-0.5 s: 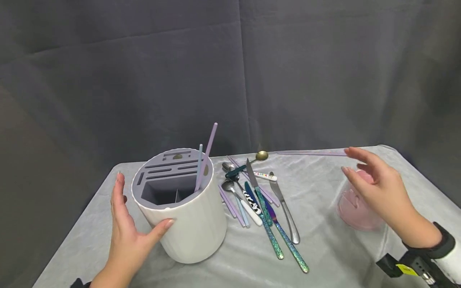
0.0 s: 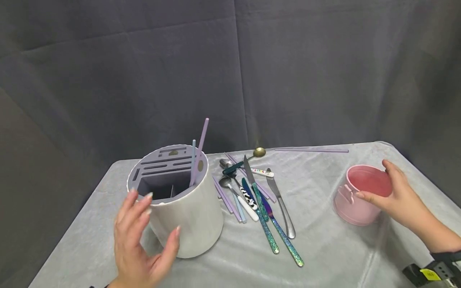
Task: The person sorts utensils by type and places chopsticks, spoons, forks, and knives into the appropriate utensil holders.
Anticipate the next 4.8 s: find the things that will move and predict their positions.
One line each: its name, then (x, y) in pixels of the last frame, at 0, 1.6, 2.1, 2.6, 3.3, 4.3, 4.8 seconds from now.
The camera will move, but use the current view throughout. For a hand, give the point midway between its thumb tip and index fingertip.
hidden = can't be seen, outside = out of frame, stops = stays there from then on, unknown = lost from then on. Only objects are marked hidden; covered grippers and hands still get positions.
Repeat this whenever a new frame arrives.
pointed knife with dark green handle: (254, 184) (254, 182) (253, 180) (267, 168) (294, 147) (359, 173) (361, 175)
left hand: (169, 214) (262, 190) (258, 190) unknown
right hand: (363, 173) (359, 180) (359, 180) (360, 181) stops

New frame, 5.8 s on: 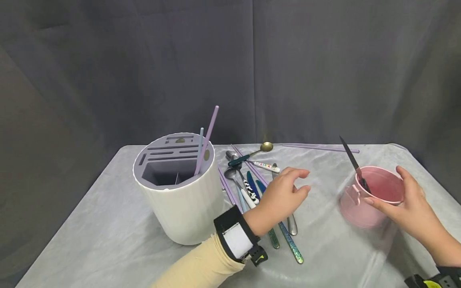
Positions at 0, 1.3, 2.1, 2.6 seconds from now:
left hand: (306, 178) (146, 182) (152, 178) (159, 177)
right hand: (374, 180) (294, 180) (271, 164) (255, 159)

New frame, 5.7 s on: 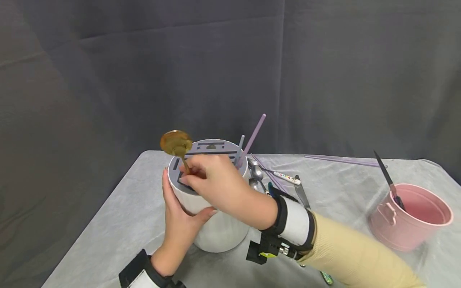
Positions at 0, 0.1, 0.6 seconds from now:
gold spoon with dark green handle: hidden (185, 167) (185, 178)

